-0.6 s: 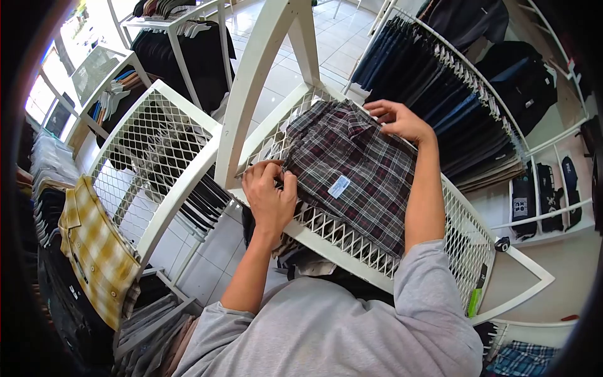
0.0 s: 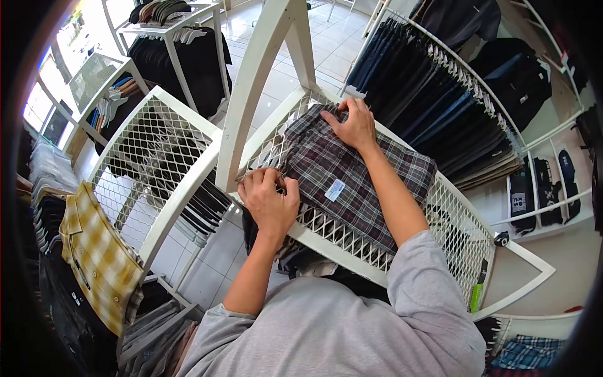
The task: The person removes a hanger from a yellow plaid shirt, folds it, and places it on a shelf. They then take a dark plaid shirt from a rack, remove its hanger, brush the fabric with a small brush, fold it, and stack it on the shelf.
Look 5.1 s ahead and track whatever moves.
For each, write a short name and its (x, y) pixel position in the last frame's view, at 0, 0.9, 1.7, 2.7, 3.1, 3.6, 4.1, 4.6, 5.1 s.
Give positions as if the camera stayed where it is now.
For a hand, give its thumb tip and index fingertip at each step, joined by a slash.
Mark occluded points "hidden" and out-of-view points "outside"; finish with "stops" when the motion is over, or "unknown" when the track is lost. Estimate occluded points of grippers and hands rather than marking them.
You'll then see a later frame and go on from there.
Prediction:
dark plaid shirt: (356, 174) (353, 176) (429, 178) (485, 309) (424, 290) (415, 311) (397, 320) outside outside
left hand: (284, 180)/(277, 182) (297, 172)/(276, 168) (374, 168)/(359, 128) (440, 321)/(457, 319) (365, 320)/(372, 306) (376, 324)/(378, 306) (368, 329)/(372, 301) outside/(233, 375) unknown
right hand: (324, 114)/(341, 111) (334, 115)/(358, 107) (485, 137)/(487, 122) (494, 312)/(503, 310) (426, 323)/(431, 317) (434, 333)/(431, 311) (424, 329)/(421, 315) outside/(363, 354) (186, 338)/(182, 289)

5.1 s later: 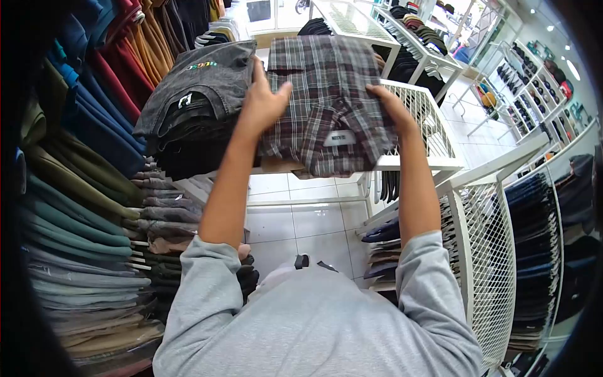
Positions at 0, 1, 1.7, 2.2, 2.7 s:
dark plaid shirt: (327, 102) (304, 97) (303, 103) (304, 110) (306, 114)
left hand: (288, 83)/(252, 56) (278, 78)/(254, 79) (281, 105)/(271, 95) (299, 76)/(295, 69) (300, 72)/(298, 67)
right hand: (368, 86)/(361, 92) (334, 81)/(336, 86) (343, 113)/(350, 110) (307, 78)/(309, 71) (311, 71)/(316, 67)

